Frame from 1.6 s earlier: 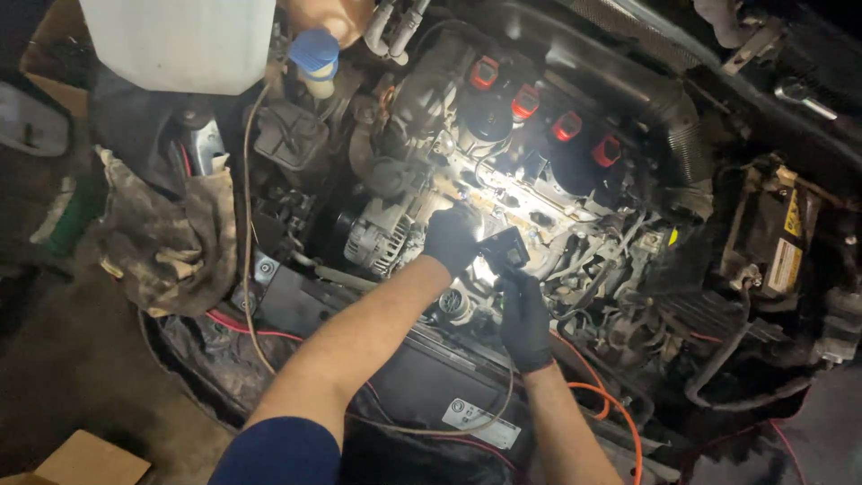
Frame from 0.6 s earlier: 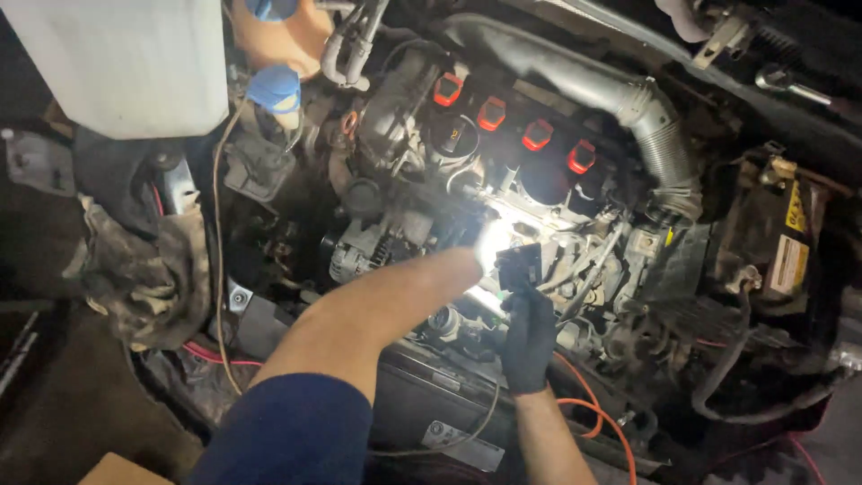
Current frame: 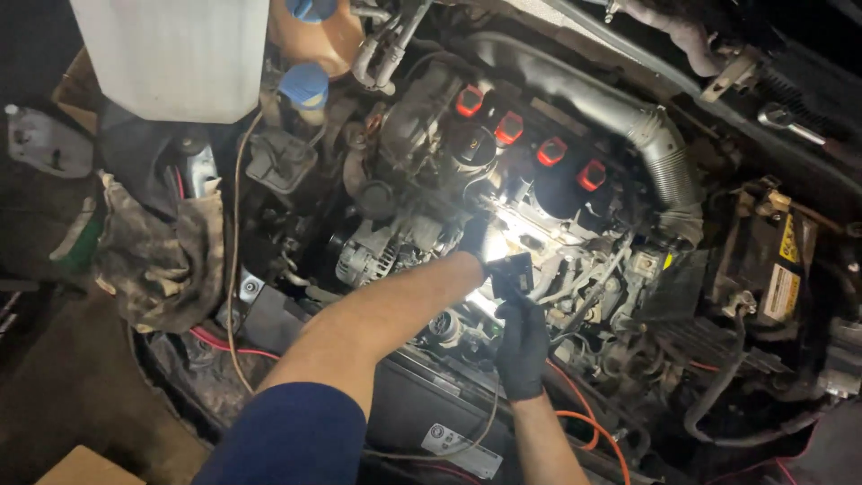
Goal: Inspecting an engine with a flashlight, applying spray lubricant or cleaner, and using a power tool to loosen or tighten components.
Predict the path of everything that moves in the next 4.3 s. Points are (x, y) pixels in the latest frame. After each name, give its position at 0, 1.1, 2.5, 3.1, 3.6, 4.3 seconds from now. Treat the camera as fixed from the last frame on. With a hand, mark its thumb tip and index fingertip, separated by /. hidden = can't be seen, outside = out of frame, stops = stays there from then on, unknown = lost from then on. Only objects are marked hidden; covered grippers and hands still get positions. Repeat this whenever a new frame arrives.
black rectangular work light: (512, 275) (489, 265) (544, 294) (523, 277) (540, 282) (507, 280)
left hand: (494, 240)/(492, 243) (449, 262)/(445, 272) (494, 231)/(493, 230) (506, 254)/(488, 248) (497, 253)/(493, 254) (451, 267)/(446, 273)
right hand: (516, 301)/(507, 298) (489, 284)/(482, 285) (547, 312)/(534, 315) (528, 309)/(518, 311) (545, 314)/(534, 316) (506, 295)/(500, 305)

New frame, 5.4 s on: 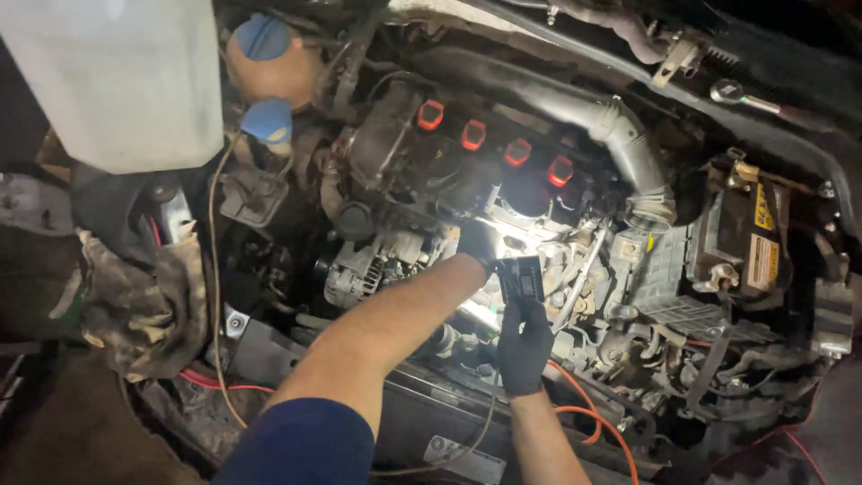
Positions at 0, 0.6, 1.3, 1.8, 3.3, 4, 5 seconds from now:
black rectangular work light: (521, 279) (491, 274) (480, 274) (466, 274) (512, 278) (498, 277) (461, 264)
left hand: (489, 237)/(484, 238) (436, 265)/(435, 269) (429, 283)/(427, 291) (420, 280)/(420, 286) (481, 232)/(480, 235) (467, 249)/(464, 255) (412, 270)/(411, 279)
right hand: (515, 301)/(518, 298) (498, 296)/(496, 294) (488, 297)/(484, 301) (475, 299)/(474, 298) (524, 307)/(515, 308) (508, 305)/(499, 307) (471, 291)/(470, 291)

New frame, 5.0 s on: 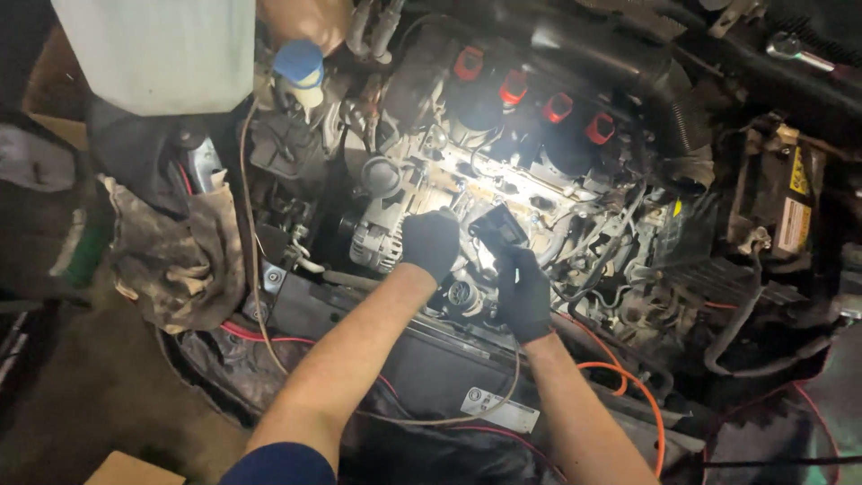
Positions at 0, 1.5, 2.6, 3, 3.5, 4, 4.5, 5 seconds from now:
black rectangular work light: (498, 229) (492, 249) (511, 311) (560, 301) (592, 310) (542, 302) (499, 275) hidden
yellow-handled metal pick: hidden hidden (443, 294) (470, 300) (465, 288) (450, 294) (444, 288) (332, 349)
left hand: (441, 235)/(441, 244) (446, 240)/(447, 252) (435, 282)/(429, 290) (444, 297)/(431, 296) (438, 292)/(426, 283) (429, 289)/(422, 274) (433, 287)/(425, 295) (344, 340)/(334, 310)
right hand: (508, 256)/(506, 256) (496, 275)/(492, 276) (516, 329)/(512, 320) (562, 321)/(557, 312) (591, 319)/(580, 311) (554, 315)/(544, 311) (495, 279)/(501, 271) (402, 309)/(398, 286)

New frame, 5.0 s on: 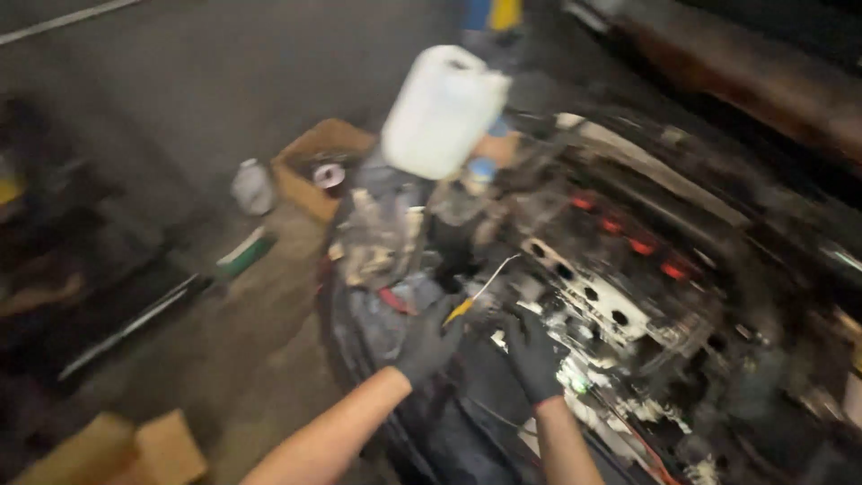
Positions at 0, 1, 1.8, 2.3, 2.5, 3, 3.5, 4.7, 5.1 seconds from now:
black rectangular work light: hidden hidden hidden hidden hidden hidden (427, 341) hidden (619, 305)
yellow-handled metal pick: (474, 296) outside outside outside outside hidden hidden hidden hidden
clear plastic bottle with red label: hidden outside outside outside outside (74, 253) (280, 398) (565, 295) (554, 301)
red bottle cap: hidden outside outside outside outside (10, 188) (280, 399) hidden hidden
left hand: (464, 317)/(464, 296) outside outside outside outside (99, 284)/(146, 240) (285, 425)/(343, 383) (571, 328)/(568, 283) (557, 326)/(553, 286)
right hand: (507, 314)/(506, 304) outside outside outside outside (99, 211)/(123, 238) (330, 386)/(347, 397) (542, 343)/(546, 348) (608, 314)/(601, 323)

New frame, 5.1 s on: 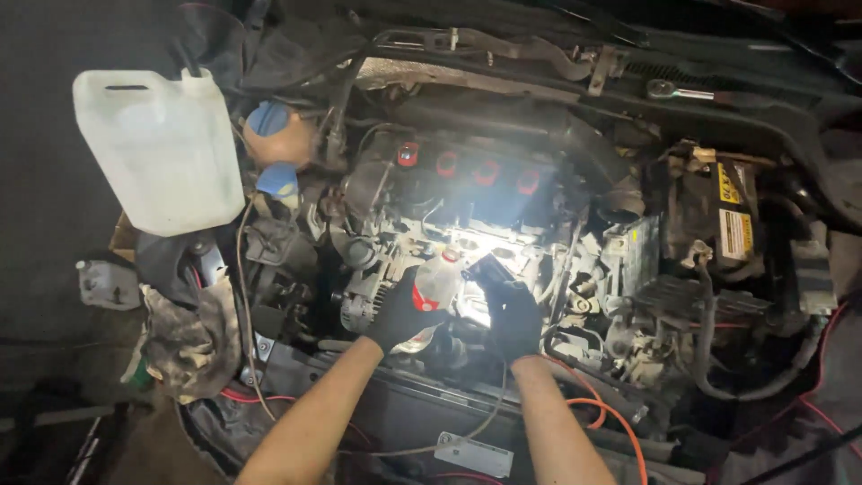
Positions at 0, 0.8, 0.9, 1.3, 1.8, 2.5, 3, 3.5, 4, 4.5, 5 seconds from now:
black rectangular work light: (488, 273) (492, 272) (493, 271) (495, 270) (495, 271) (492, 272) (460, 313) hidden hidden hidden hidden
clear plastic bottle with red label: (430, 294) (437, 305) (437, 305) (439, 303) (439, 301) (431, 297) (390, 307) (290, 463) outside outside outside
left hand: (446, 318)/(427, 272) (466, 311)/(434, 284) (467, 306)/(434, 276) (472, 298)/(435, 266) (473, 299)/(442, 273) (455, 306)/(427, 273) (410, 331)/(373, 286) outside/(260, 425) outside outside outside
right hand: (485, 283)/(484, 295) (483, 286)/(492, 290) (485, 283)/(495, 281) (486, 278)/(499, 277) (485, 284)/(496, 276) (489, 295)/(488, 279) (469, 342)/(468, 328) (227, 460)/(213, 437) outside outside outside

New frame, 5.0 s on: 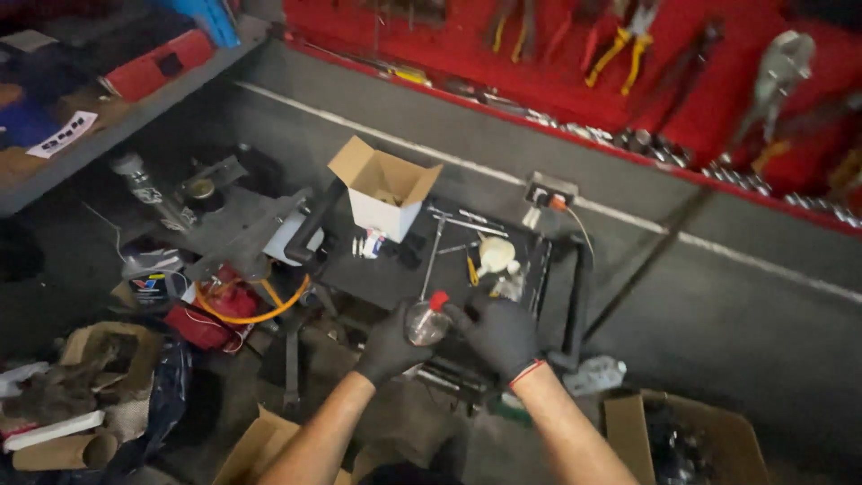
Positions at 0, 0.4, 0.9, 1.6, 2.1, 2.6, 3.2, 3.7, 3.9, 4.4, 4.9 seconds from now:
clear plastic bottle with red label: (427, 323) (409, 269) (390, 255) (390, 255) (390, 255) (390, 255) hidden hidden hidden hidden hidden
red bottle cap: (439, 299) (418, 255) (390, 228) (390, 228) (390, 228) (390, 228) hidden hidden hidden hidden hidden
yellow power drill with brush attachment: (506, 290) (506, 290) (487, 317) (491, 331) (443, 370) outside outside outside outside hidden hidden
left hand: (440, 348)/(418, 303) (418, 279)/(389, 245) (444, 278)/(447, 269) (463, 332)/(463, 338) unknown
right hand: (447, 309)/(467, 315) (421, 260)/(421, 247) (490, 254)/(506, 256) (505, 269)/(500, 269) (457, 315)/(452, 318) (496, 475)/outside outside unknown

